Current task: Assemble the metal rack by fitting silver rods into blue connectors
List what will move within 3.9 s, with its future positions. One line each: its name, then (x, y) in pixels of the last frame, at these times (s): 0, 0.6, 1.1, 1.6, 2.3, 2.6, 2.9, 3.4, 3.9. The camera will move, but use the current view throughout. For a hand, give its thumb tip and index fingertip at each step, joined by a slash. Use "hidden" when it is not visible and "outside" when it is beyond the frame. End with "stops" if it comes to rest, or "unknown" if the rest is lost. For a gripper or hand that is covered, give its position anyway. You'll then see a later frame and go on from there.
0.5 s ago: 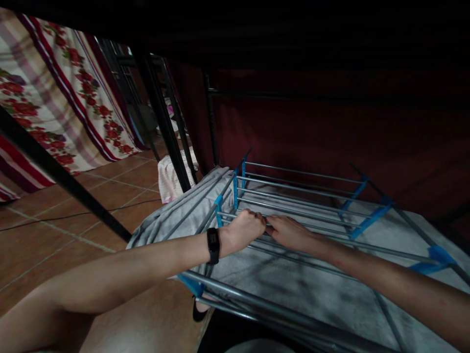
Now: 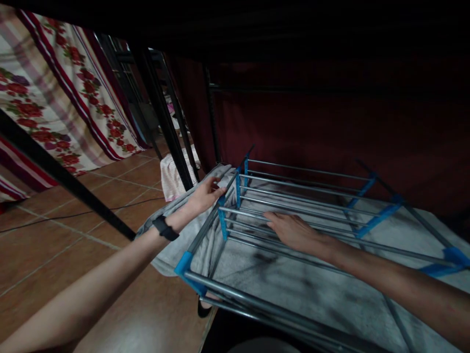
left hand: (228, 188)/(226, 185) (228, 192)/(230, 202) (226, 197)/(228, 202) (225, 196)/(225, 204) (225, 190)/(233, 198) (225, 192)/(231, 200) (227, 194)/(228, 200) (228, 192)/(231, 197) (228, 194)/(228, 200)
right hand: (270, 224)/(266, 225) (234, 215)/(228, 210) (226, 212)/(224, 209) (224, 207)/(224, 207) (224, 211)/(226, 210) (225, 212)/(225, 212) (225, 213)/(225, 214) (225, 211)/(225, 213) (224, 212)/(224, 201)

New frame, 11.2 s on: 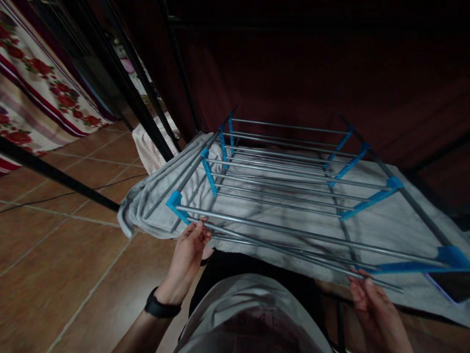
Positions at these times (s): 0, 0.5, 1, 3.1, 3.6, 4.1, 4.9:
silver rod: (283, 251) (271, 243) (264, 238) (273, 245) (283, 248) (283, 243) (275, 241)
left hand: (207, 222)/(205, 223) (223, 232)/(220, 238) (316, 246)/(326, 249) (265, 245)/(283, 241) (322, 267)/(330, 258) (360, 280)/(363, 267) (364, 264)/(379, 265)
right hand: (363, 280)/(362, 276) (365, 263)/(360, 266) (374, 260)/(358, 260) unknown

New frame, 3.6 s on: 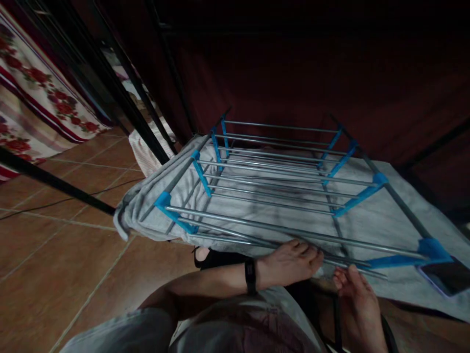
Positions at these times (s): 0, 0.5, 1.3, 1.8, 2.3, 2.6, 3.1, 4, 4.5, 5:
metal rack with blue connectors: (270, 191) (270, 191) (277, 187) (279, 185) (278, 186) (276, 186) (275, 187) (264, 183) stops
silver rod: (275, 247) (275, 241) (267, 240) (272, 234) (272, 234) (272, 235) (272, 235) (263, 231) (253, 233) (253, 233)
left hand: (312, 264)/(320, 256) (349, 276)/(352, 263) (353, 261)/(369, 261) (376, 262)/(373, 263) (374, 258)/(372, 260) (378, 258)/(376, 259) (377, 257)/(373, 256) (365, 256)/(368, 254) unknown

